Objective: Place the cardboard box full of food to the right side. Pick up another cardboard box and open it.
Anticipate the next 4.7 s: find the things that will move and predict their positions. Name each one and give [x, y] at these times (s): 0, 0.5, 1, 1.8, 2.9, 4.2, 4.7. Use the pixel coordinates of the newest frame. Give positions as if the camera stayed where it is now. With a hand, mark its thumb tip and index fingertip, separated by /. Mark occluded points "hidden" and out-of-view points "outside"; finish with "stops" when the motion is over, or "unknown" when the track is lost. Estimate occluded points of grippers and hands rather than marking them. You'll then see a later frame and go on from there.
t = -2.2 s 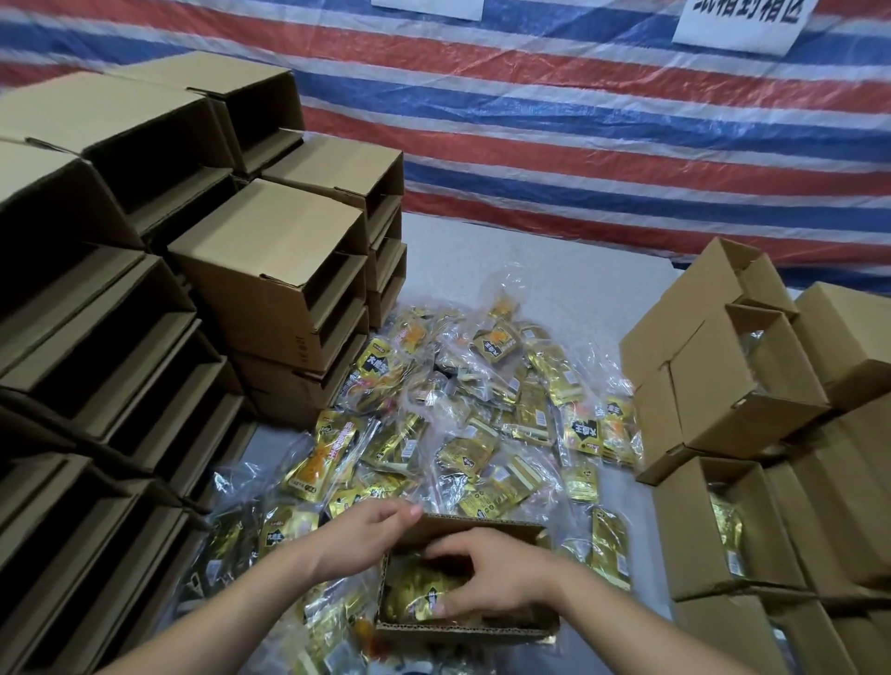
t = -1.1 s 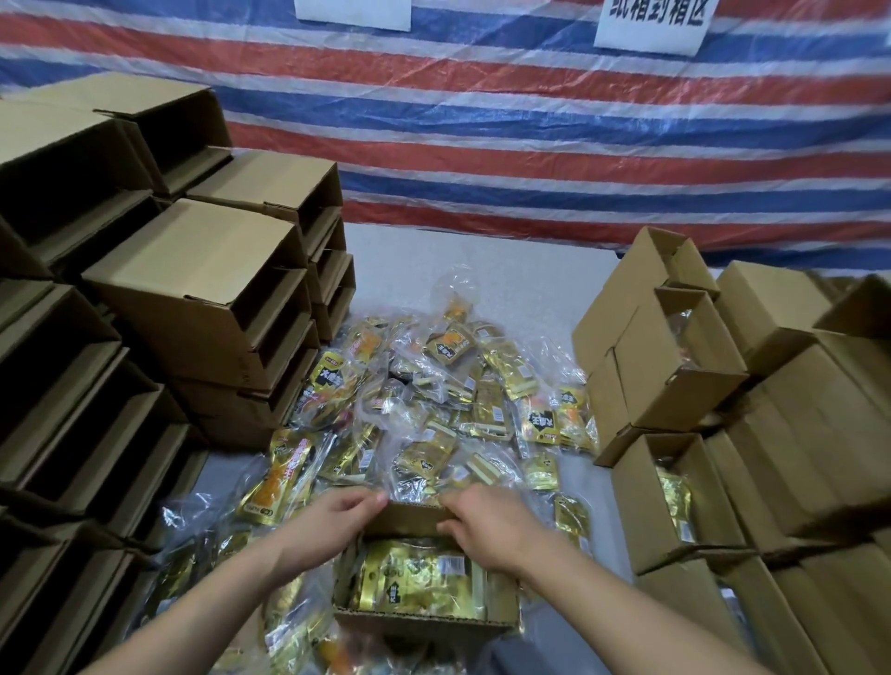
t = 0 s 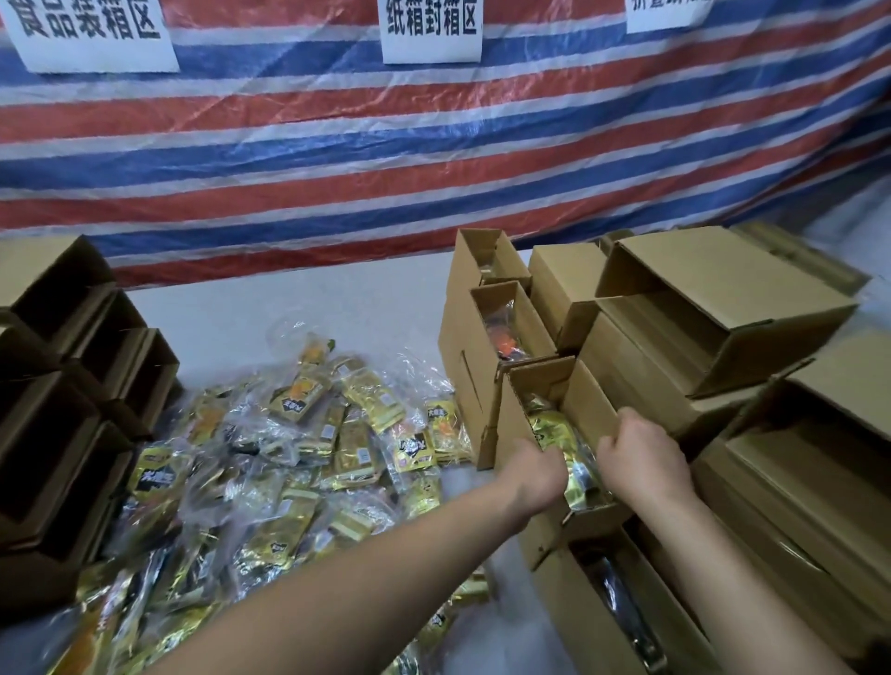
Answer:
small open cardboard box: outside outside outside outside outside outside [246, 632]
right hand: [610, 432]/[617, 424] [619, 422]/[616, 396] [604, 417]/[612, 409] [460, 379]/[473, 378] outside outside [270, 543]/[280, 542]

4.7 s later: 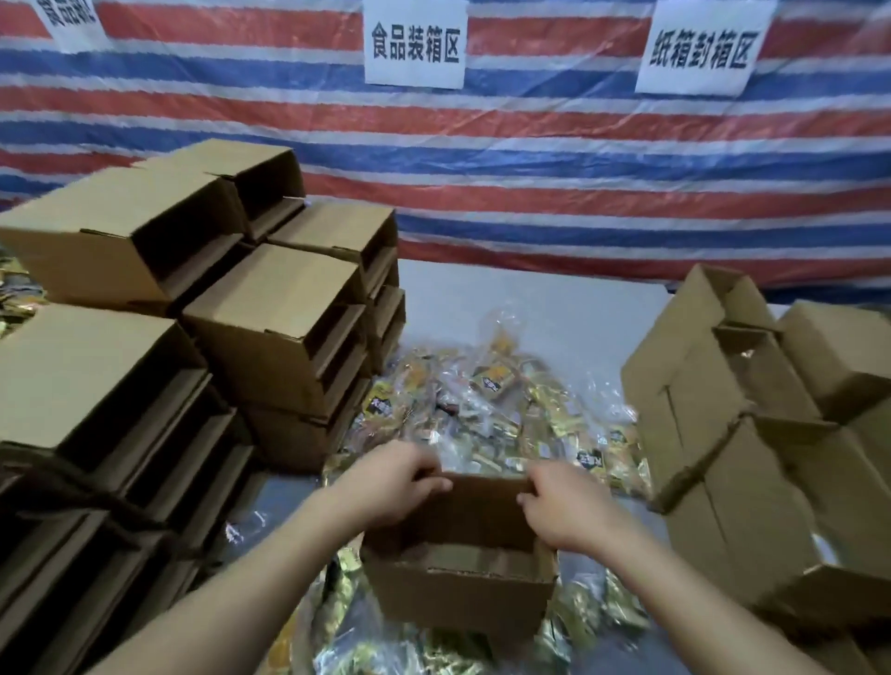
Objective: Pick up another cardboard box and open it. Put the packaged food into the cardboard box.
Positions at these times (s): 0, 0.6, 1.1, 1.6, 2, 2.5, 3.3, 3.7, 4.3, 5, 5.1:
small open cardboard box: [462, 554] [456, 609] [457, 612] [492, 623] [492, 623] [492, 623] [492, 623] [492, 623] [484, 649] [475, 618] [475, 619]
clear bag of gold snack packets: [534, 441] [534, 441] [534, 441] [534, 441] [534, 441] [537, 441] [580, 426] [580, 408] [568, 430] [441, 593] [434, 598]
left hand: [449, 482]/[431, 487] [446, 535]/[430, 537] [450, 522]/[427, 545] [451, 437]/[443, 463] [509, 445]/[504, 445] [527, 457]/[512, 462] [565, 406]/[559, 408] [542, 401]/[527, 426] [455, 559]/[457, 551] [436, 520]/[441, 569] [434, 517]/[432, 570]
right hand: [514, 490]/[524, 493] [495, 548]/[508, 553] [483, 524]/[501, 555] [493, 486]/[508, 524] [546, 479]/[545, 485] [565, 477]/[562, 482] [577, 404]/[544, 425] [596, 370]/[556, 374] [573, 397]/[543, 388] [435, 614]/[406, 576] [421, 618]/[401, 596]

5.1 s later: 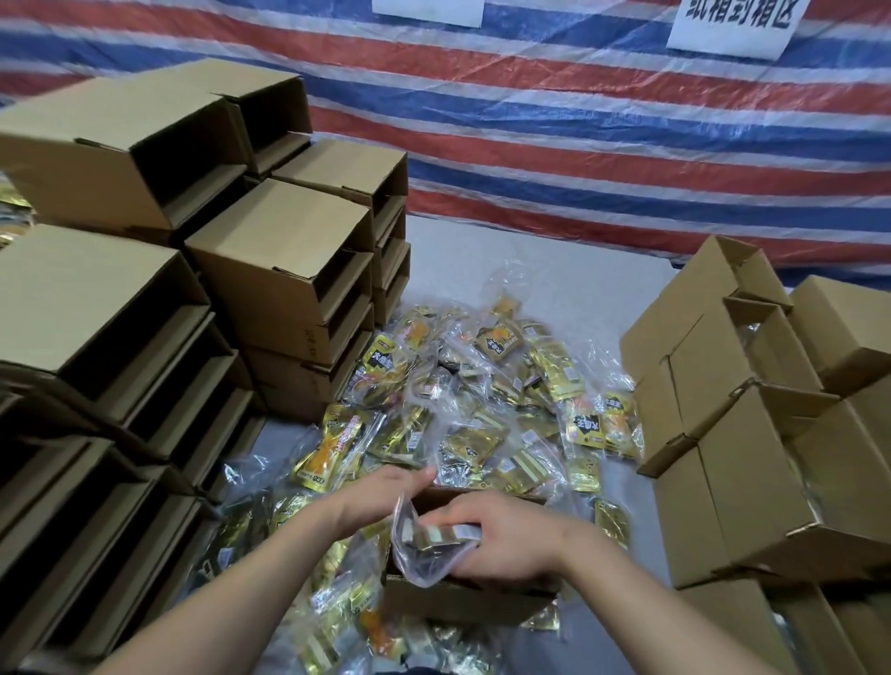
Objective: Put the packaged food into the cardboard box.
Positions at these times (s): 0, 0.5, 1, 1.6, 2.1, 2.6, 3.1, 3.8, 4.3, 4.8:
clear bag of gold snack packets: [440, 540] [429, 554] [432, 570] [441, 572] [463, 579] stops
clear bag of gold and orange snack packets: [557, 369] [557, 369] [557, 369] [557, 369] [557, 369] [557, 369] [557, 369] [552, 370] [604, 316] [588, 335]
left hand: [440, 465]/[436, 515] [431, 460]/[407, 506] [439, 476]/[405, 522] [442, 479]/[408, 517] [446, 481]/[419, 526] [461, 468]/[463, 496] [539, 389]/[540, 386] [560, 389]/[577, 376] [614, 342]/[598, 316] [603, 353]/[591, 326]
right hand: [428, 557]/[408, 536] [436, 571]/[412, 541] [444, 566]/[447, 574] [435, 553]/[461, 580] [456, 483]/[461, 511] [493, 479]/[508, 514] [541, 457]/[534, 466] [567, 434]/[558, 447] [615, 341]/[629, 329] [595, 321]/[566, 303]

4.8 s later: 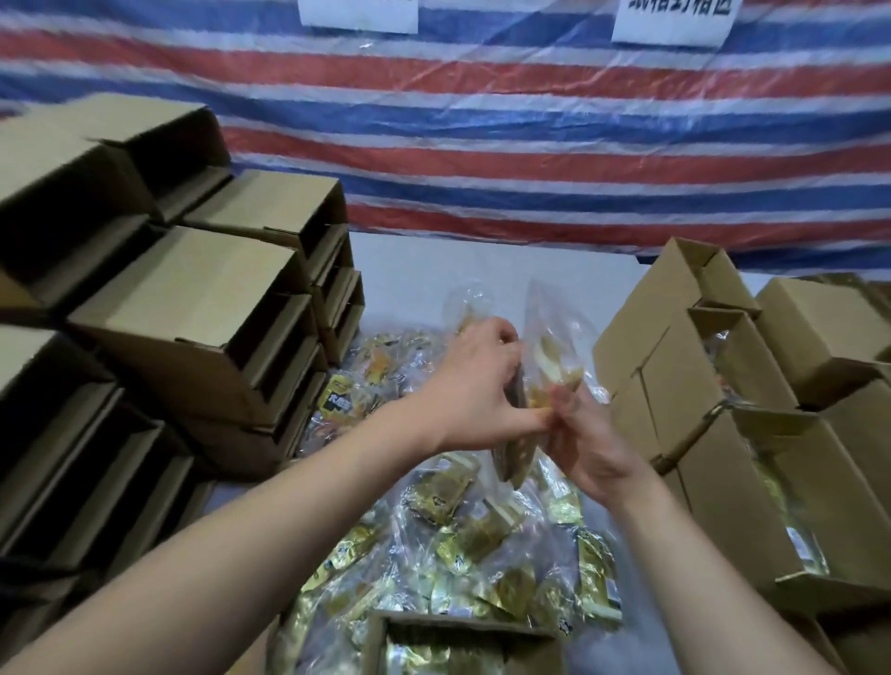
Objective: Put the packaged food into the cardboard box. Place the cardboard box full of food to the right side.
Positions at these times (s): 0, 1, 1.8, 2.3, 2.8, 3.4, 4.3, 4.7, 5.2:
small open cardboard box: [462, 651] [461, 661] [459, 666] [460, 672] [458, 668] [500, 624] outside outside outside
clear bag of gold and orange snack packets: [540, 390] [412, 653] outside outside outside [495, 649] outside outside outside
left hand: [558, 409]/[545, 374] [411, 586]/[425, 598] [408, 586]/[423, 624] [410, 594]/[427, 615] [412, 590]/[420, 620] [433, 555]/[439, 546] outside outside outside
right hand: [540, 388]/[518, 346] [426, 674]/[415, 616] [433, 667]/[433, 671] [420, 659]/outside [447, 630]/[443, 634] [534, 582]/[547, 603] outside outside outside

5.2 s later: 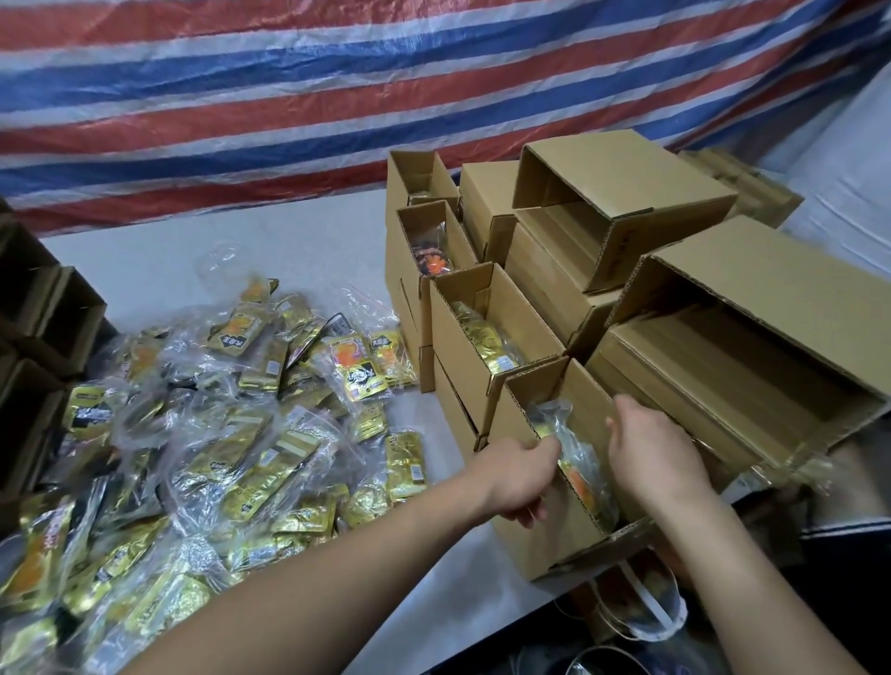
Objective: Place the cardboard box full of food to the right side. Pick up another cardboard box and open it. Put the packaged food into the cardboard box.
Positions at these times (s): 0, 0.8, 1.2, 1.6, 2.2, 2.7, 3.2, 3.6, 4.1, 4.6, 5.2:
small open cardboard box: [571, 466] [532, 446] stops
clear bag of gold and orange snack packets: [575, 466] [561, 449] [561, 449] hidden hidden hidden hidden hidden hidden hidden hidden
small open cardboard box: hidden hidden hidden hidden hidden hidden hidden hidden [74, 431] [173, 586] [183, 584]
left hand: [550, 442]/[546, 488] [466, 409]/[471, 454] [336, 418]/[341, 458] [86, 414]/[114, 415] outside unknown
right hand: [613, 418]/[613, 413] [564, 394]/[578, 365] [385, 395]/[397, 393] [138, 414]/[158, 387] outside outside unknown

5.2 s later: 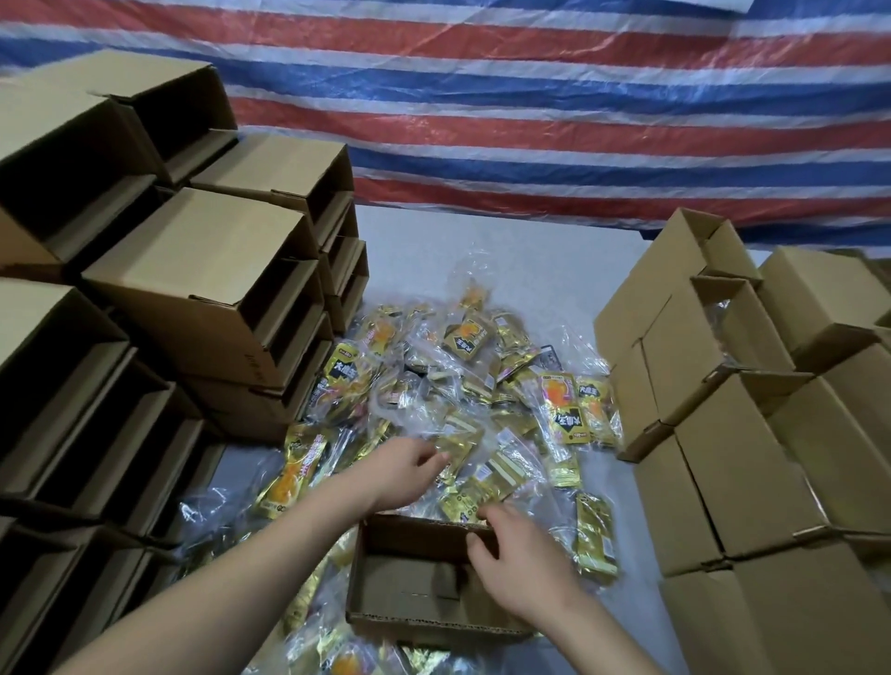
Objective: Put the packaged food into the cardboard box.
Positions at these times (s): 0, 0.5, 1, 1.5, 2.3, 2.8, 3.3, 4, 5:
small open cardboard box: [439, 582] [448, 575] [430, 582] [447, 609] [447, 609] [447, 599] [441, 593] [442, 597] [444, 589]
clear bag of gold snack packets: [457, 438] [462, 431] [454, 436] [475, 436] [577, 402] [408, 563] [401, 593] [410, 602] [429, 596]
left hand: [452, 452]/[439, 470] [466, 464]/[442, 427] [441, 448]/[431, 436] [451, 421]/[470, 417] [427, 479]/[404, 521] [394, 527]/[403, 527] [401, 517]/[406, 536] [400, 526]/[409, 531] [400, 517]/[407, 532]
right hand: [467, 526]/[473, 513] [461, 526]/[473, 528] [456, 525]/[465, 510] [495, 407]/[458, 447] [594, 361]/[559, 362] [423, 598]/[423, 532] [407, 612]/[418, 572] [406, 617]/[433, 621] [434, 486]/[451, 512]

